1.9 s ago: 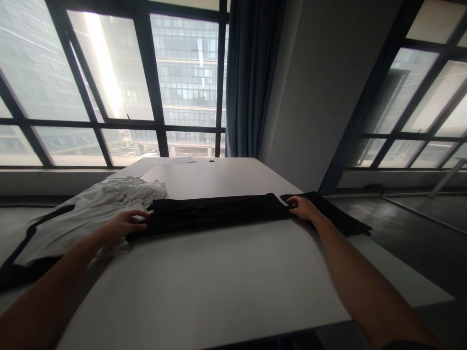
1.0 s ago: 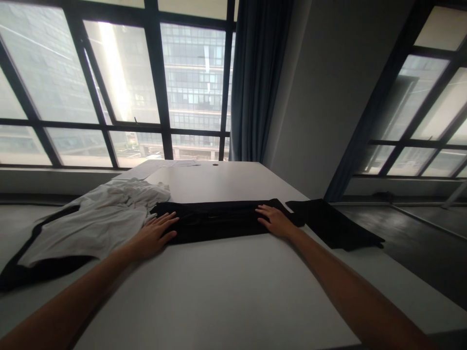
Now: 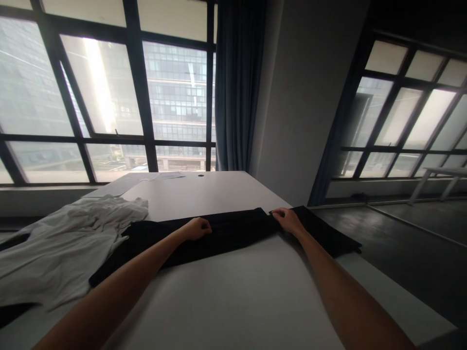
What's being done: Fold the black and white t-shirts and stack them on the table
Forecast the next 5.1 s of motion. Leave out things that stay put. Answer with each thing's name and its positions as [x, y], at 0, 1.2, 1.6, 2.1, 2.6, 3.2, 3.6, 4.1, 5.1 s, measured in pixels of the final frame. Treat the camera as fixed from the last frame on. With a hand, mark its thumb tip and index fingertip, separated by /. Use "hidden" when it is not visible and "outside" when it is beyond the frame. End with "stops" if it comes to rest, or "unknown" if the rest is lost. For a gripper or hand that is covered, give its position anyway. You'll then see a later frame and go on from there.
black t-shirt with printed logo: [212, 235] [218, 233] [227, 238] [223, 239] [198, 240] [186, 237] [181, 243] [181, 246] [186, 236]
left hand: [211, 230]/[209, 232] [216, 237]/[215, 225] [208, 245]/[216, 227] [188, 219]/[185, 211] [178, 199]/[175, 198] [178, 248]/[178, 230] [150, 304]/[172, 263] [157, 280]/[161, 286] [159, 244]/[161, 225]
right hand: [273, 214]/[271, 214] [252, 232]/[253, 226] [255, 228]/[254, 225] [260, 235]/[256, 226] [231, 254]/[226, 256] [217, 259]/[204, 254] [214, 259]/[203, 263] [216, 257]/[208, 260] [211, 233]/[209, 219]

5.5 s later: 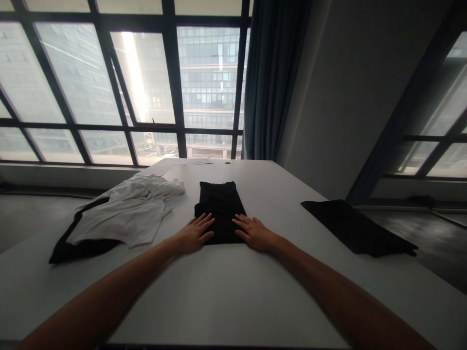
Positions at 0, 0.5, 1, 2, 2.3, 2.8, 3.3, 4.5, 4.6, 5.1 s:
black t-shirt with printed logo: [221, 212] [223, 215] [222, 215] [236, 225] [239, 226] [234, 225] [232, 221] [244, 206] [243, 206] [271, 197]
left hand: [214, 233]/[217, 220] [206, 233]/[209, 217] [201, 225]/[205, 227] [213, 227]/[216, 213] [223, 223]/[225, 216] [232, 222]/[226, 210] [226, 219]/[222, 208] [203, 225]/[202, 215] stops
right hand: [235, 232]/[231, 220] [247, 226]/[238, 219] [250, 221]/[241, 222] [254, 227]/[253, 223] [246, 218]/[246, 211] [237, 221]/[237, 212] [232, 228]/[229, 218] [251, 228]/[246, 208] [260, 226]/[250, 208] [289, 189]/[281, 191]

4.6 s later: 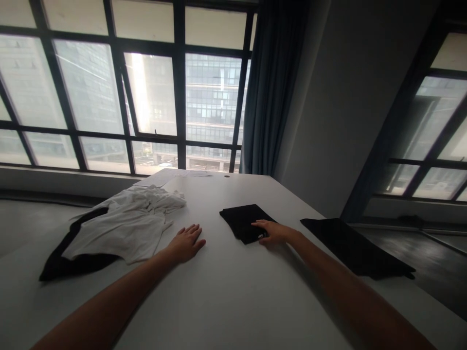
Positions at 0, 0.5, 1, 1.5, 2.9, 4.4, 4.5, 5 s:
black t-shirt with printed logo: [247, 222] [274, 214] [347, 240] [342, 234] [338, 237] stops
white t-shirt: [125, 226] [125, 226] [125, 226] [125, 226] [213, 236] [230, 238] [231, 236] [232, 242]
left hand: [205, 240]/[203, 229] [205, 240]/[203, 229] [205, 240]/[203, 229] [205, 240]/[203, 230] [210, 250]/[214, 240] [177, 214]/[176, 214] [176, 209]/[177, 208] [161, 202]/[165, 203]
right hand: [262, 243]/[251, 223] [290, 206]/[282, 208] [371, 245]/[356, 241] [309, 233]/[316, 226] [241, 233]/[234, 227] [273, 215]/[273, 218] [280, 208]/[279, 211] [270, 221]/[273, 229]

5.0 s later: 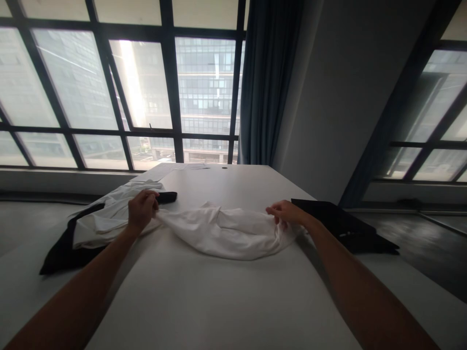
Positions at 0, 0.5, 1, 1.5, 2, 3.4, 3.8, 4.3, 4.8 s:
white t-shirt: [228, 231] [229, 232] [227, 228] [221, 242] [218, 256] [225, 220] [223, 209] [222, 209] [224, 220]
left hand: [154, 196]/[158, 197] [191, 227]/[196, 220] [181, 209]/[182, 206] [164, 225]/[169, 232] [199, 237]/[204, 235] unknown
right hand: [264, 210]/[269, 217] [262, 221]/[260, 219] [268, 220]/[270, 220] [271, 215]/[272, 216] [264, 230]/[261, 227] [260, 219]/[261, 207] [262, 211]/[261, 202] [273, 219]/[271, 221] [272, 221]/[273, 220]

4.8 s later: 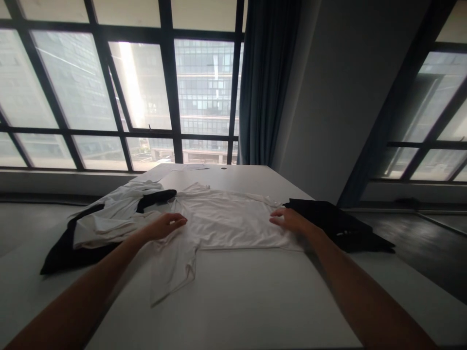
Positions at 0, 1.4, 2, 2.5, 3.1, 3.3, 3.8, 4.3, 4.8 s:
left hand: [186, 224]/[186, 226] [182, 233]/[181, 221] [149, 241]/[163, 241] [155, 233]/[158, 235] unknown
right hand: [271, 222]/[271, 220] [244, 200]/[250, 197] [298, 237]/[285, 232] [289, 229]/[292, 231] [287, 213]/[287, 212] [286, 220]/[283, 210] [284, 219]/[286, 209] [291, 223]/[285, 215] [292, 227]/[290, 222]

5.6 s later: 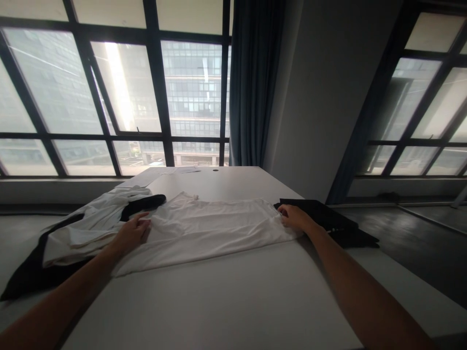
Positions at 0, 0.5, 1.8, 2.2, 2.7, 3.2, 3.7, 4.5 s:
white t-shirt: [215, 230] [217, 230] [219, 239] [219, 240] [219, 229] stops
right hand: [283, 217]/[277, 212] [279, 221]/[275, 221] [267, 221]/[270, 219] [258, 212]/[253, 207] [255, 203]/[258, 202] [271, 219]/[267, 218] [275, 212]/[272, 211] [273, 214]/[268, 211]

